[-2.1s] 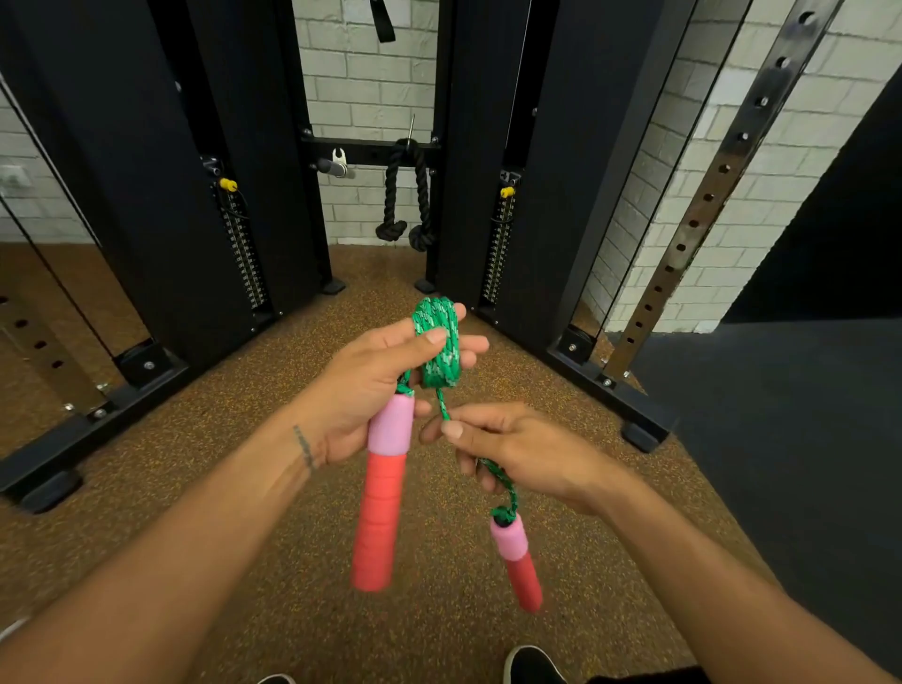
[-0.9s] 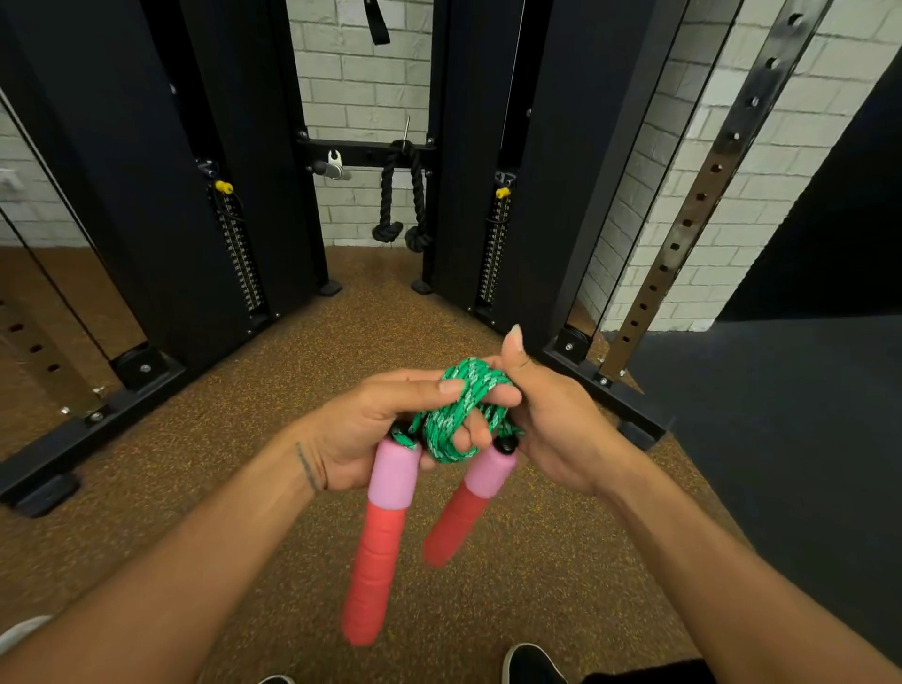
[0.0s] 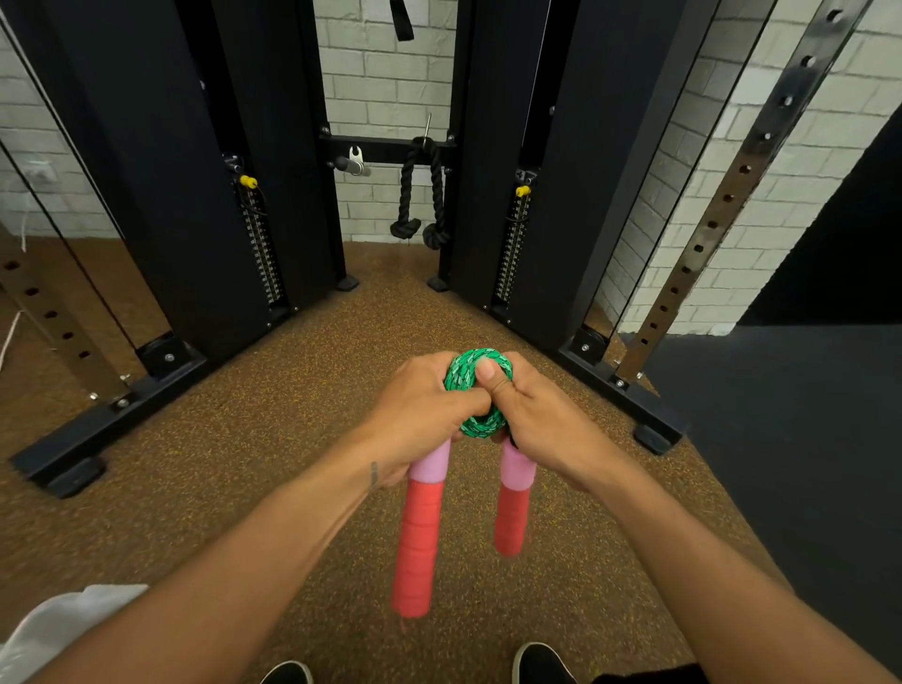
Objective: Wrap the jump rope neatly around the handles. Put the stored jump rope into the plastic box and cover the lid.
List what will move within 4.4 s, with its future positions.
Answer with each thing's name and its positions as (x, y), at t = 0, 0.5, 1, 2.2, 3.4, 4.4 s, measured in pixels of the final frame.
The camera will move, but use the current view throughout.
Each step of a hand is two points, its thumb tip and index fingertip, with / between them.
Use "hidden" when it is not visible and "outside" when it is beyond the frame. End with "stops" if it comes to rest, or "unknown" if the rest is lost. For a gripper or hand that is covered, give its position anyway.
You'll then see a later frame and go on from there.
green jump rope with red and pink handles: (476, 416) (423, 393) (104, 450) (21, 670) outside outside
left hand: (486, 400)/(486, 389) (426, 354)/(431, 341) (129, 392)/(156, 365) (16, 630)/(18, 624) outside/(77, 665) outside
right hand: (475, 357)/(480, 385) (430, 335)/(412, 352) (142, 391)/(142, 383) (57, 624)/(62, 614) outside/(137, 658) outside

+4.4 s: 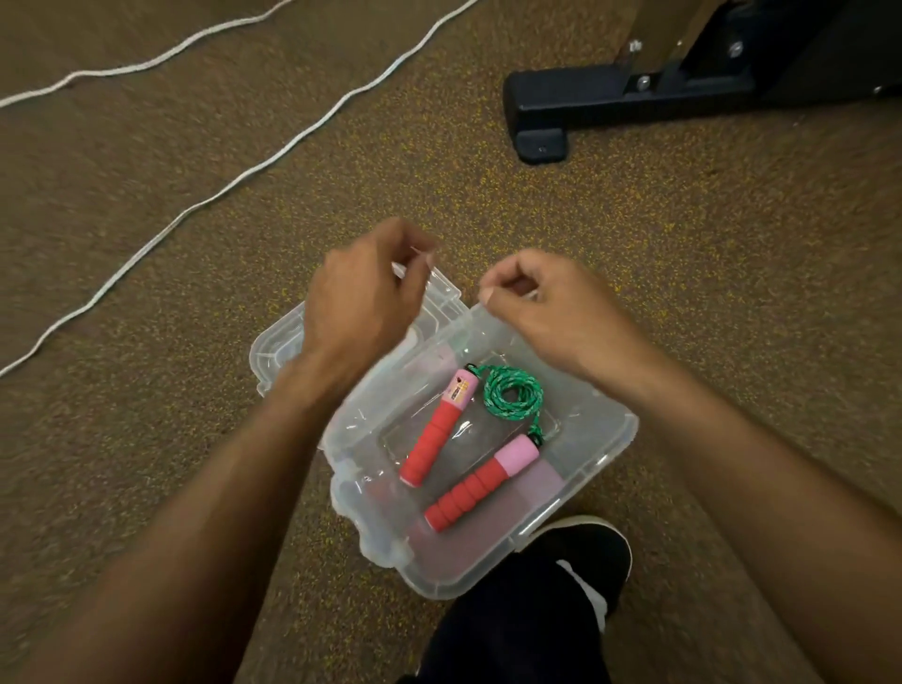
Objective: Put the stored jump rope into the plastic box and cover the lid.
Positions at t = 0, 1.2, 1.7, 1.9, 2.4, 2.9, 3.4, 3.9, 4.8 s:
clear plastic lid with white handle: (352, 338) (360, 346) (370, 283) (397, 266) (492, 376) (499, 436) (495, 431) (495, 430) (500, 444)
left hand: (427, 251)/(429, 244) (330, 279)/(333, 279) (406, 211)/(392, 205) (479, 226)/(450, 194) (603, 382)/(583, 316) (605, 478)/(616, 413) (604, 489)/(598, 422) (596, 482)/(595, 424) (618, 416)/(554, 318)
right hand: (478, 290)/(478, 293) (464, 300)/(471, 300) (479, 284)/(466, 275) (527, 251)/(505, 250) (566, 252)/(554, 240) (582, 322)/(566, 302) (570, 339)/(566, 301) (575, 343)/(572, 338) (601, 329)/(568, 366)

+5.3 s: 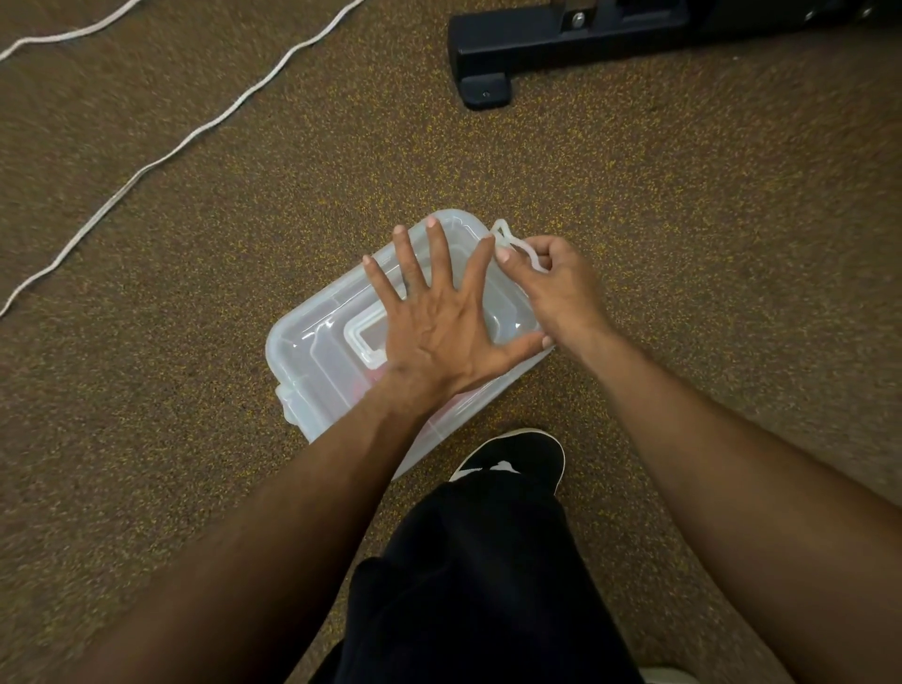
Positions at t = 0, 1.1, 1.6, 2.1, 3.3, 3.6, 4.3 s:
clear plastic lid with white handle: (411, 338) (410, 339) (405, 357) (399, 351) (398, 349) (401, 350) (395, 361)
clear plastic box with latches: (414, 348) (413, 349) (410, 367) (405, 360) (403, 361) (405, 363) (396, 379)
left hand: (548, 329)/(481, 230) (542, 333)/(478, 228) (327, 379)/(292, 333) (311, 386)/(310, 386) (313, 380)/(285, 368) (309, 386)/(295, 362) (366, 396)/(358, 339)
right hand: (499, 244)/(517, 246) (495, 279)/(515, 247) (390, 426)/(360, 347) (358, 464)/(323, 369) (358, 460)/(329, 360) (356, 462)/(328, 359) (383, 439)/(396, 354)

